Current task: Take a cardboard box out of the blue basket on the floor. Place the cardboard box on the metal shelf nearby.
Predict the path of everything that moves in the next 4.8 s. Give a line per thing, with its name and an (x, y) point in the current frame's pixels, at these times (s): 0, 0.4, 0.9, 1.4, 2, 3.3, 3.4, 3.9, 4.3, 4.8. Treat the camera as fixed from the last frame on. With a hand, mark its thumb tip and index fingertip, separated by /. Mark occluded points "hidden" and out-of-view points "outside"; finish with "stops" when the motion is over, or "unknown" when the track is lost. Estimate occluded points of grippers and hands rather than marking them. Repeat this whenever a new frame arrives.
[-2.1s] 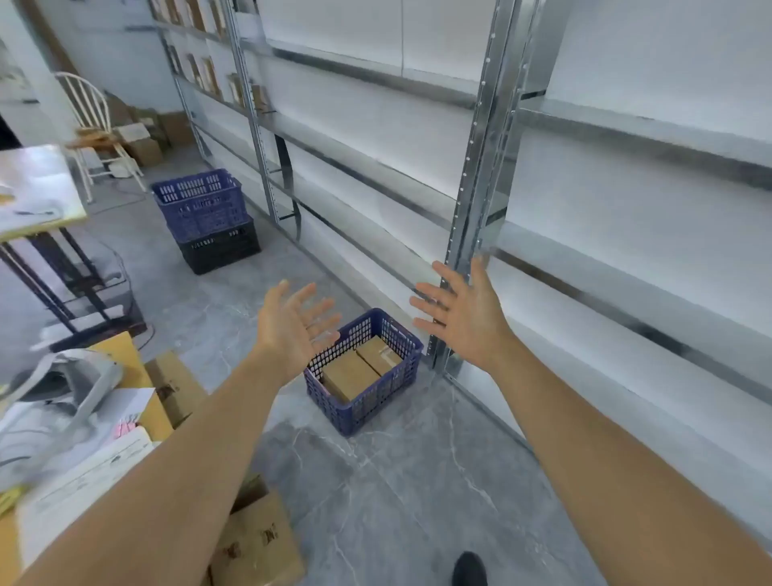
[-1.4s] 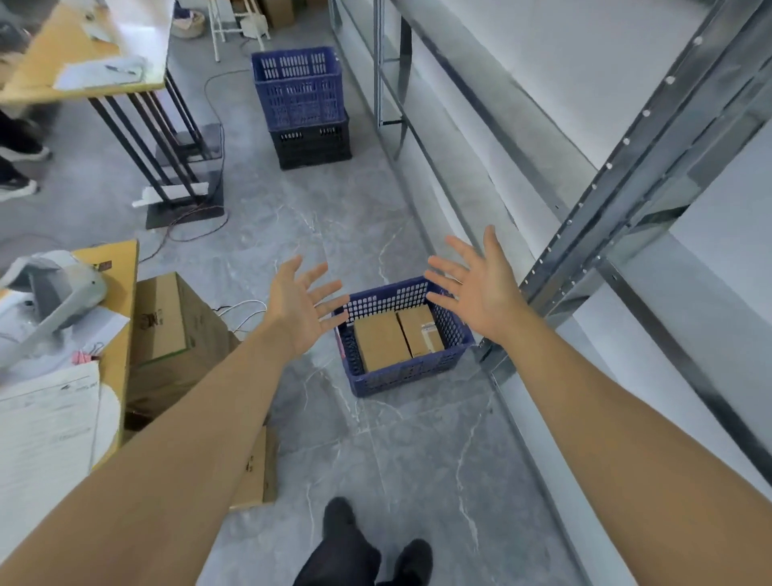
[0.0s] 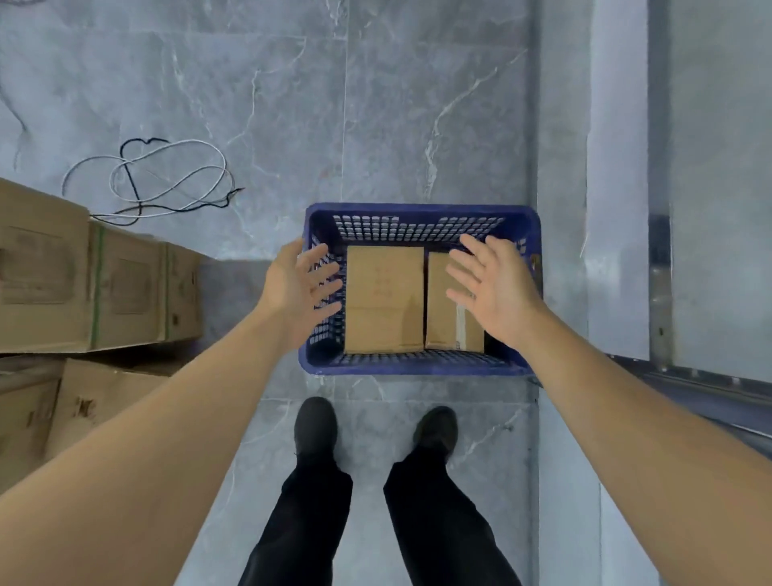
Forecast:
larger cardboard box marked 7786: (385, 300) (385, 300) (385, 300) (382, 301) (413, 258) hidden hidden hidden hidden hidden
left hand: (303, 242)/(327, 248) (328, 262)/(338, 265) (337, 273)/(340, 279) (341, 275)/(364, 289) (315, 243)/(351, 238) unknown
right hand: (485, 241)/(460, 238) (444, 264)/(430, 262) (430, 275)/(428, 276) (421, 283)/(414, 287) (489, 226)/(511, 176) unknown

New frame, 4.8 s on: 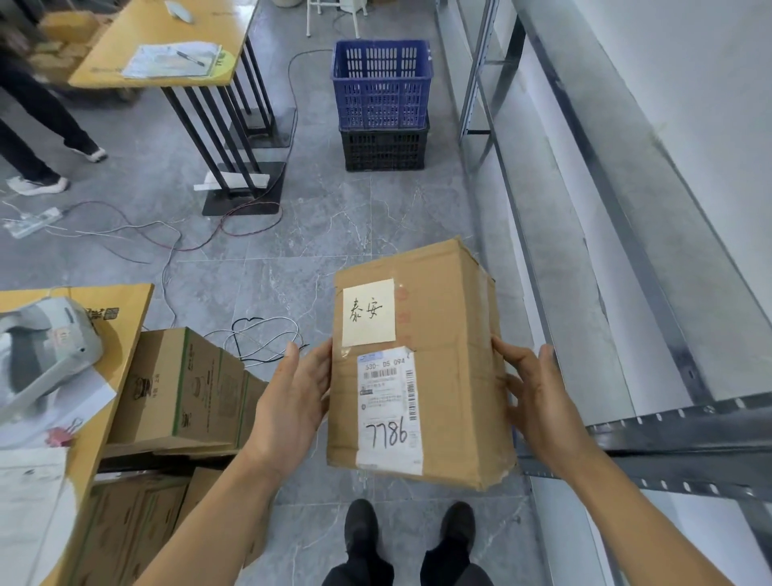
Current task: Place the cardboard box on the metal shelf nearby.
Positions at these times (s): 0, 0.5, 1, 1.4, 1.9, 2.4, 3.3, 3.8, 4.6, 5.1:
larger cardboard box marked 7786: (420, 366) (423, 375) (451, 372) (531, 349) (654, 327) (721, 477) hidden hidden hidden hidden
left hand: (289, 345)/(332, 331) (311, 359)/(351, 341) (332, 356)/(375, 337) (410, 318)/(441, 304) (506, 269)/(538, 270) (577, 317)/(612, 334) unknown
right hand: (543, 343)/(486, 338) (531, 345)/(487, 333) (549, 355)/(503, 335) (650, 337)/(596, 312) outside/(746, 301) outside unknown

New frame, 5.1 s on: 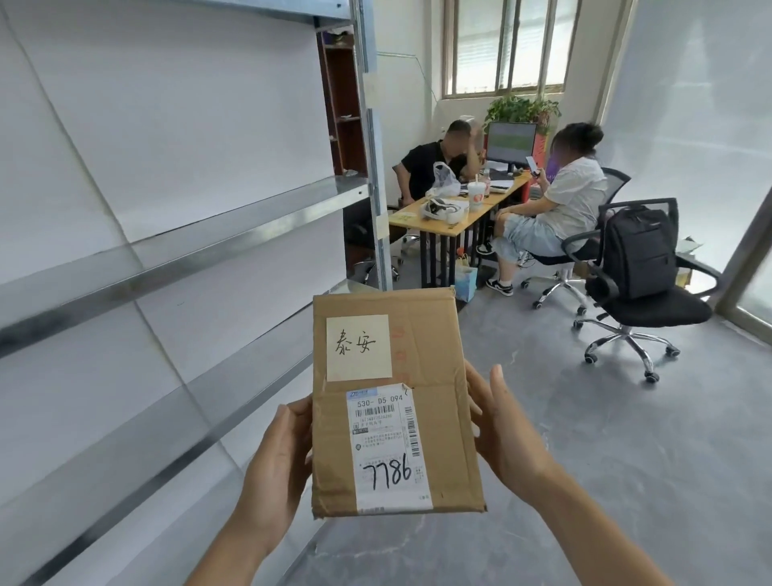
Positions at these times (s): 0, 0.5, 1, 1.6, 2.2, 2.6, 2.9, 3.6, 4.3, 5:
larger cardboard box marked 7786: (394, 402) (411, 354) (397, 332) (384, 320) (366, 331) (349, 326) (339, 322) (339, 307) (339, 304) (330, 307)
left hand: (290, 406)/(335, 397) (348, 343)/(380, 333) (347, 304)/(362, 302) (338, 295)/(354, 293) (325, 285)/(338, 285) (292, 282)/(311, 288) (287, 295)/(303, 288) (299, 273)/(312, 272) (300, 277)/(311, 272) (269, 294)/(273, 291)
right hand: (489, 362)/(448, 350) (500, 290)/(464, 290) (453, 258)/(424, 270) (426, 245)/(405, 258) (393, 236)/(382, 243) (383, 244)/(368, 260) (382, 249)/(370, 264) (378, 247)/(366, 266) (379, 250)/(370, 267) (324, 247)/(312, 251)

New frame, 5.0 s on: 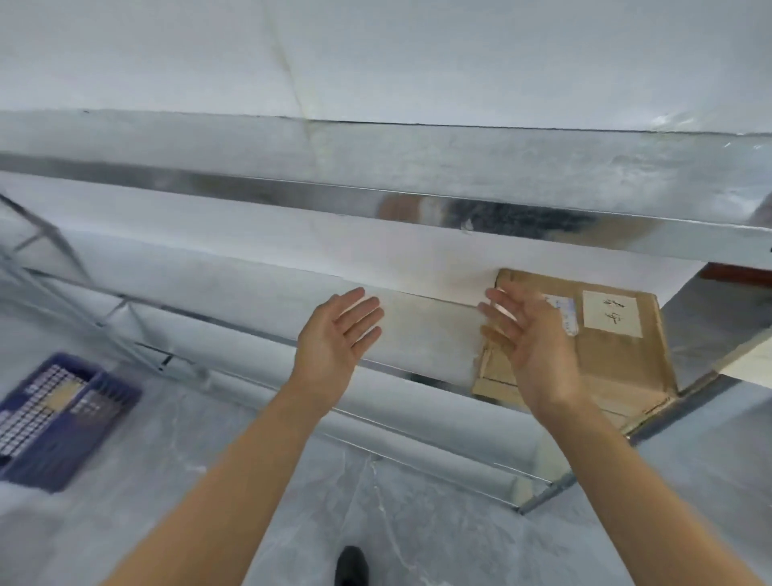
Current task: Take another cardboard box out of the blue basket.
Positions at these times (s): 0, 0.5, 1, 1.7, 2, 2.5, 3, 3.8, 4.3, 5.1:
left hand: (339, 297)/(367, 295) outside/(58, 394) outside outside outside outside outside outside outside outside/(14, 414)
right hand: (531, 294)/(499, 283) (230, 307)/(195, 321) outside outside outside outside outside outside outside (45, 372)/(45, 376)

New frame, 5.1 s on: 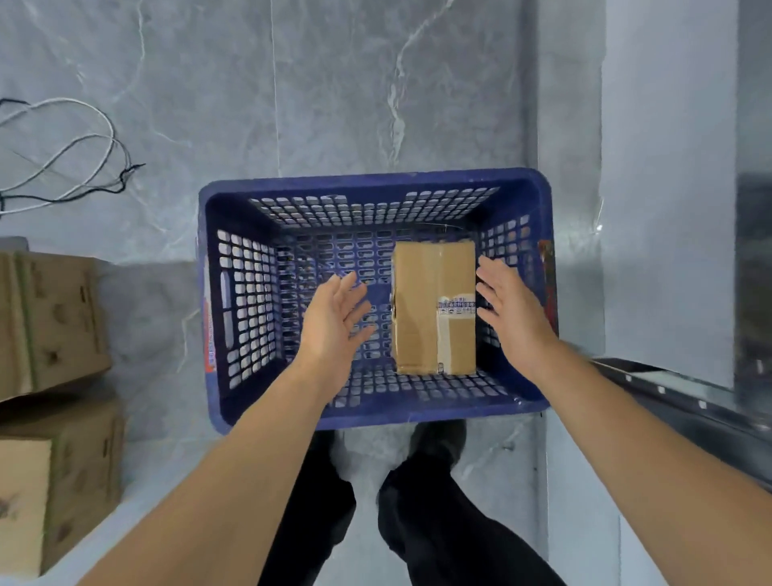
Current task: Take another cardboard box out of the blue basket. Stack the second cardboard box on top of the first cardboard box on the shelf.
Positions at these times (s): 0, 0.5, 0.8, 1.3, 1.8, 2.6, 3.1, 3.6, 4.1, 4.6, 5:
smaller cardboard box with printed tape: (434, 307) (435, 307) (434, 304) (449, 266) hidden hidden hidden hidden hidden hidden hidden
left hand: (336, 280)/(356, 276) (377, 281)/(390, 286) (378, 276)/(396, 280) (309, 228)/(384, 205) unknown
right hand: (493, 266)/(474, 256) (476, 274)/(456, 285) (479, 270)/(459, 273) (592, 238)/(581, 188) unknown

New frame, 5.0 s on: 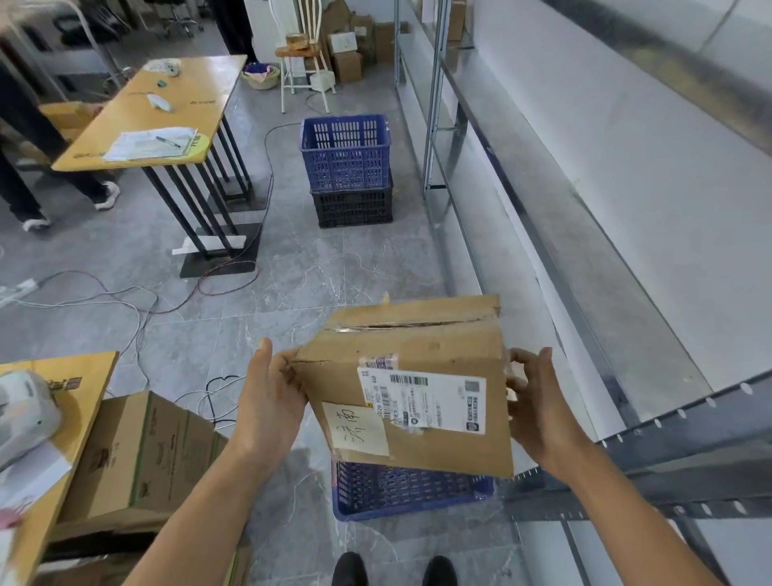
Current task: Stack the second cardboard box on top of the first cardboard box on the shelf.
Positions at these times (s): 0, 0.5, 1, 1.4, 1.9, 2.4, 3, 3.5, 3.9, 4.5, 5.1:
smaller cardboard box with printed tape: (408, 387) (426, 412) (432, 391) (466, 410) (508, 409) (581, 453) outside hidden hidden hidden hidden
left hand: (269, 340)/(320, 347) (290, 359)/(334, 343) (288, 348)/(338, 339) (340, 363)/(391, 347) (389, 357)/(438, 361) (455, 364)/(503, 365) outside unknown
right hand: (540, 345)/(493, 365) (556, 356)/(512, 339) (564, 375)/(506, 398) (598, 423)/(526, 384) (633, 428)/(566, 391) (727, 558)/(647, 475) unknown

